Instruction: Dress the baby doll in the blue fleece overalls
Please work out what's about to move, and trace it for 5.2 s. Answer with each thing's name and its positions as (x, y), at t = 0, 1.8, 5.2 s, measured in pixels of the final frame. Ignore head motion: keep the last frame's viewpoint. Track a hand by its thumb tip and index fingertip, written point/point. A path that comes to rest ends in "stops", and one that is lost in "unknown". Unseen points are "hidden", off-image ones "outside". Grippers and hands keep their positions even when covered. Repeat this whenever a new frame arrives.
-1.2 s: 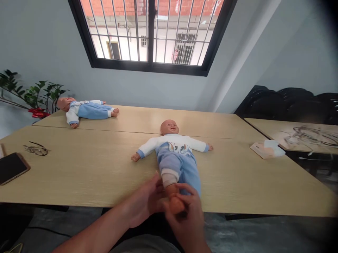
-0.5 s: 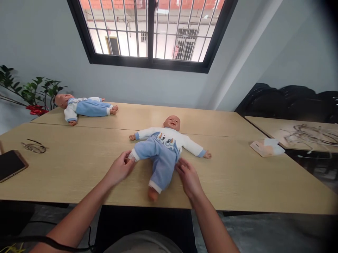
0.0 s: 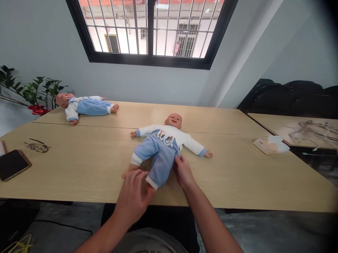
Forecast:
baby doll in white top: (166, 145) (167, 145) (175, 137)
blue fleece overalls: (161, 153) (163, 152) (175, 140)
left hand: (151, 184)/(146, 169) (168, 198)/(165, 189) (178, 149)/(172, 163)

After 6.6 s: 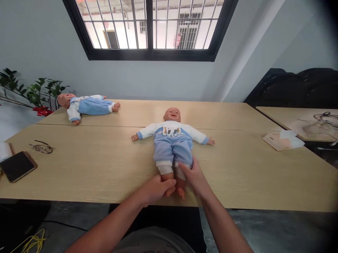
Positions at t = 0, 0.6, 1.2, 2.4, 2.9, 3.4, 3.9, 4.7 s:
baby doll in white top: (172, 142) (172, 140) (174, 143) (178, 148) (178, 148) (178, 148) (183, 150) (179, 149)
blue fleece overalls: (173, 147) (172, 145) (172, 150) (169, 147) (166, 144) (164, 140) (166, 145) (159, 142)
left hand: (177, 178)/(169, 189) (151, 169)/(151, 166) (151, 178)/(153, 179) (150, 133)/(152, 131) (152, 134)/(154, 131) (151, 136)/(150, 131) (153, 138)/(152, 134) (149, 136)/(146, 134)
right hand: (179, 160)/(184, 152) (167, 170)/(167, 172) (164, 169)/(167, 173) (161, 126)/(156, 127) (166, 133)/(162, 127) (166, 132)/(164, 131) (144, 134)/(136, 132) (155, 126)/(152, 128)

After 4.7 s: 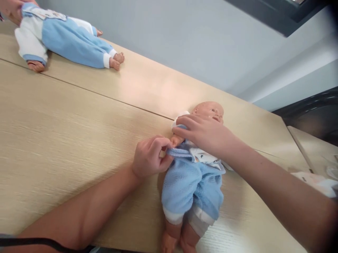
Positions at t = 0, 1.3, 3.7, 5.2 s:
baby doll in white top: (196, 163) (195, 167) (194, 174) (203, 169)
blue fleece overalls: (193, 180) (193, 184) (191, 184) (201, 189)
left hand: (171, 151)/(169, 147) (164, 133)/(164, 130) (154, 142)/(153, 142) (219, 165)/(215, 160)
right hand: (185, 132)/(176, 132) (165, 128)/(177, 132) (183, 120)/(194, 125) (227, 166)/(225, 164)

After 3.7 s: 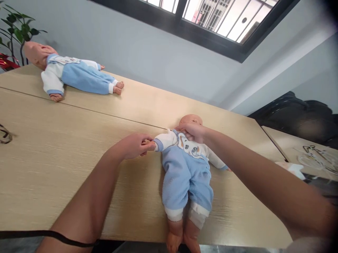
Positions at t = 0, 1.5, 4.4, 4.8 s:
baby doll in white top: (187, 167) (195, 164) (184, 164) (187, 165)
blue fleece overalls: (187, 177) (195, 179) (202, 180) (202, 181)
left hand: (156, 146)/(155, 147) (206, 160)/(203, 157) (208, 151)/(207, 148) (210, 153)/(210, 150)
right hand: (175, 129)/(183, 131) (212, 161)/(210, 159) (232, 172)/(229, 171) (238, 171)/(233, 168)

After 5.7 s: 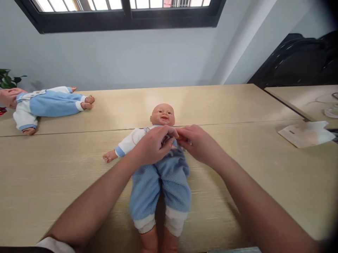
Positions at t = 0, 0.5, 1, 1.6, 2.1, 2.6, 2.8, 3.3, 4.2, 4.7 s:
baby doll in white top: (161, 162) (162, 163) (162, 162) (163, 164) (163, 167) (161, 166) (161, 169) (166, 174) (156, 165) (158, 164)
blue fleece overalls: (161, 179) (162, 180) (163, 180) (161, 180) (162, 184) (155, 183) (155, 185) (156, 191) (151, 181) (148, 177)
left hand: (171, 139)/(176, 138) (173, 136)/(174, 136) (181, 149)/(171, 146) (178, 153)/(172, 149) (183, 163)/(179, 157) (173, 151)/(169, 145) (172, 160)/(170, 155) (175, 182)/(178, 178) (145, 121)/(143, 115) (147, 125)/(145, 118)
right hand: (181, 140)/(175, 139) (180, 153)/(172, 145) (185, 137)/(181, 142) (192, 143)/(193, 150) (193, 136)/(191, 142) (192, 154)/(189, 154) (196, 144)/(193, 149) (191, 132)/(188, 138) (184, 139)/(185, 147) (185, 157)/(184, 161)

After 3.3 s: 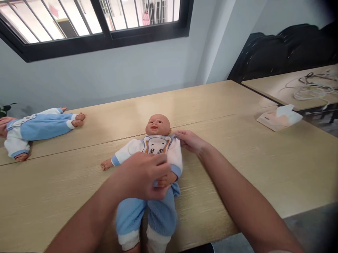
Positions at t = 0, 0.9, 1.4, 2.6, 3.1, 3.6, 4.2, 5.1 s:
baby doll in white top: (152, 174) (140, 167) (142, 166) (137, 168) (135, 168) (134, 168) (136, 169) (145, 177)
blue fleece overalls: (149, 193) (137, 182) (139, 180) (134, 184) (132, 186) (130, 186) (132, 183) (142, 185)
left hand: (161, 180)/(163, 176) (124, 129)/(123, 125) (127, 133)/(126, 127) (130, 138)/(131, 132) (130, 138)/(131, 132) (127, 136)/(128, 130) (130, 136)/(130, 131) (191, 180)/(187, 174)
right hand: (174, 133)/(173, 139) (168, 140)/(171, 147) (169, 156)/(171, 160) (164, 169)/(162, 168) (162, 173)/(164, 176) (161, 172)/(163, 174) (168, 154)/(171, 158) (161, 228)/(160, 227)

